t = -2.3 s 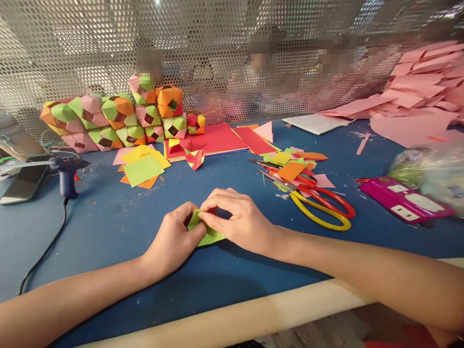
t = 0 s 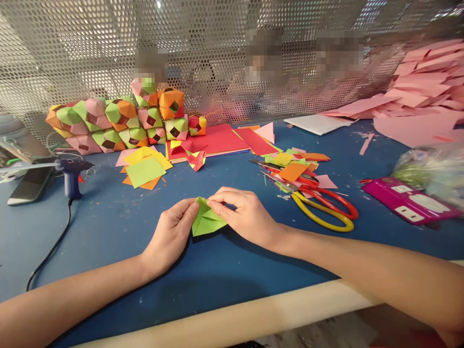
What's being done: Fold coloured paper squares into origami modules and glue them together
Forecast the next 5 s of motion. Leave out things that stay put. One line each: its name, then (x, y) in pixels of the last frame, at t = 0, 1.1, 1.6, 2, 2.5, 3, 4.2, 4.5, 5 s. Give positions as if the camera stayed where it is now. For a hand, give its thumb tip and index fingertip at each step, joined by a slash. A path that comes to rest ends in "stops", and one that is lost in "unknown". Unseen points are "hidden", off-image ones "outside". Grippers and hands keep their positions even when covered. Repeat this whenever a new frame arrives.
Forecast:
folded green origami module: (207, 219) (208, 224) (209, 227) (210, 229) (208, 230) (204, 219) (210, 230) (211, 230) (210, 221)
left hand: (200, 206)/(210, 202) (203, 210)/(210, 207) (205, 210)/(210, 204) (205, 211)/(210, 206) (203, 209)/(206, 214) (198, 203)/(200, 205) (206, 213)/(211, 212) (207, 214)/(209, 216) (204, 208)/(206, 208)
right hand: (212, 203)/(209, 211) (211, 208)/(213, 219) (213, 209)/(215, 220) (214, 211)/(216, 223) (212, 211)/(211, 218) (213, 207)/(216, 216) (214, 212)/(213, 219) (214, 212)/(212, 218) (214, 208)/(213, 215)

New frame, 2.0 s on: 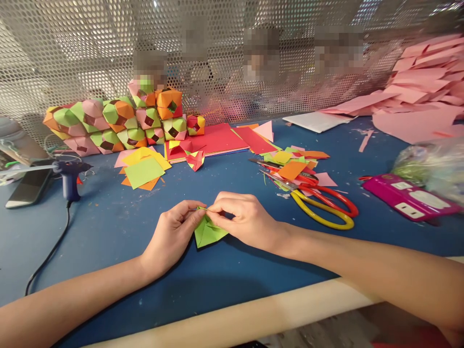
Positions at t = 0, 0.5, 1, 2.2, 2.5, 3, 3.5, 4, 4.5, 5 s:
folded green origami module: (209, 230) (207, 230) (203, 219) (210, 230) (211, 230) (209, 222) (205, 213) (211, 221) (206, 222) (207, 199)
left hand: (204, 211)/(209, 207) (202, 210)/(205, 214) (197, 204)/(199, 205) (205, 214)/(210, 213) (206, 215)/(208, 216) (203, 209)/(205, 208) (197, 204)/(201, 199) (208, 213)/(208, 212) (205, 213)/(201, 217) (195, 208)/(191, 194)
right hand: (213, 211)/(215, 223) (211, 211)/(210, 219) (212, 207)/(215, 216) (213, 212)/(213, 219) (213, 212)/(211, 219) (213, 208)/(212, 215) (211, 211)/(209, 205) (214, 207)/(221, 217) (211, 212)/(221, 222) (212, 192)/(221, 203)

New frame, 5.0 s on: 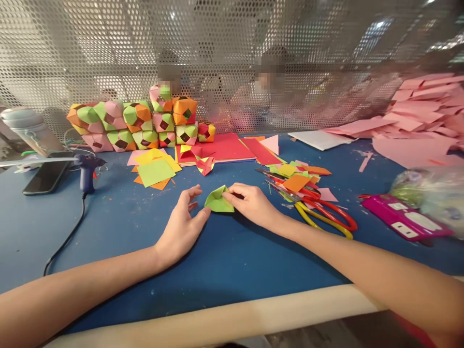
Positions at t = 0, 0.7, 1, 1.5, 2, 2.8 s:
folded green origami module: (218, 201) (219, 191) stops
light green paper square: (156, 172) (156, 172) (156, 172) (159, 175) (165, 178) (160, 181)
red and green origami module: (205, 165) (211, 162) (218, 160) stops
left hand: (209, 208)/(205, 195) (212, 232)/(222, 230) (211, 229)/(221, 226) (171, 182)/(166, 179) (158, 170)/(159, 166) (148, 173)/(148, 164)
right hand: (224, 195)/(231, 206) (211, 160)/(208, 160) (219, 171)/(218, 164) (223, 189)/(220, 182) (224, 189)/(220, 183) (224, 195)/(218, 188)

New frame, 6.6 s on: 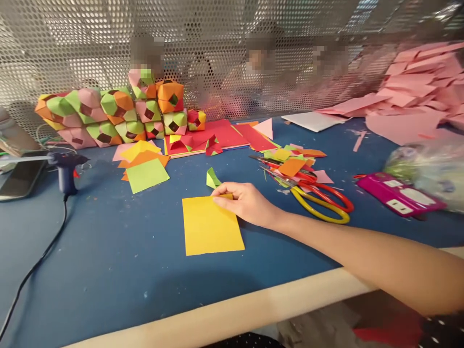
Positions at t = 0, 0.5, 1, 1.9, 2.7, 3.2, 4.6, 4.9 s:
folded green origami module: (212, 179) (212, 179) (212, 179) (212, 179) (221, 168) (224, 164) stops
yellow paper square: (211, 225) (212, 227) (210, 231) (201, 224) (194, 191) (210, 208) (211, 213) (211, 213)
right hand: (216, 201)/(213, 202) (214, 203)/(212, 205) (211, 206)/(211, 208) (202, 196)/(198, 198) (229, 173)/(222, 164) (218, 189)/(220, 190) (224, 218)/(221, 225) (225, 220)/(225, 227)

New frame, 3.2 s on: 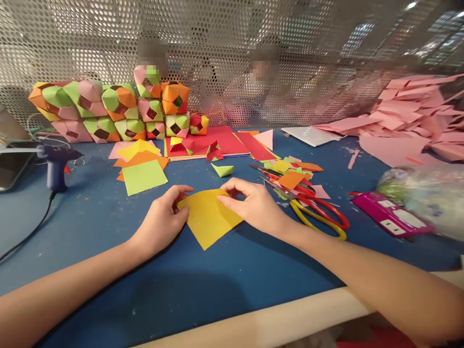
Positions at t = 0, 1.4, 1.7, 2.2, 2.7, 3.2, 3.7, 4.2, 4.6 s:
left hand: (188, 207)/(194, 192) (179, 210)/(189, 206) (178, 210)/(190, 207) (179, 209)/(189, 205) (178, 207)/(188, 206) (212, 231)/(213, 239) (183, 210)/(175, 216) (205, 239)/(208, 252) (205, 240)/(209, 250)
right hand: (219, 197)/(221, 199) (223, 228)/(219, 235) (224, 230)/(223, 237) (230, 235)/(229, 242) (233, 239)/(232, 246) (233, 241)/(233, 249) (234, 243)/(231, 247) (234, 238)/(233, 247) (232, 239)/(232, 245)

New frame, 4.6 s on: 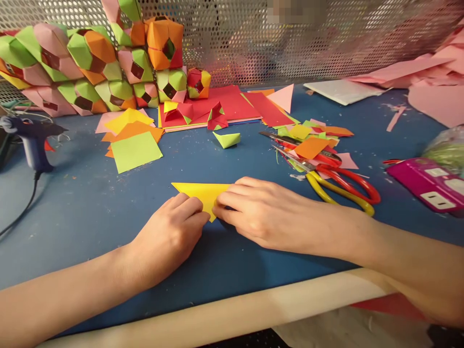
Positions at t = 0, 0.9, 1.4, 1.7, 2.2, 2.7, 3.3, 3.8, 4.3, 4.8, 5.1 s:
yellow paper square: (208, 197) (206, 197) (209, 197) (208, 195) (200, 196) (208, 196) (207, 194) (203, 165) (213, 187) (207, 186) (194, 189)
left hand: (200, 220)/(205, 230) (228, 249)/(207, 245) (229, 249)/(209, 244) (230, 248)/(209, 243) (230, 253)/(211, 243) (231, 253)/(211, 243) (227, 245)/(208, 240) (192, 180)/(187, 163) (210, 195)/(208, 199) (203, 189)/(200, 184) (184, 184)/(194, 174)
right hand: (231, 218)/(231, 223) (222, 192)/(206, 194) (222, 180)/(210, 178) (244, 178)/(235, 185) (214, 190)/(205, 193) (168, 182)/(157, 184) (226, 199)/(213, 188) (221, 184)/(217, 173) (213, 180)/(221, 186) (217, 169)/(227, 186) (221, 180)/(208, 184)

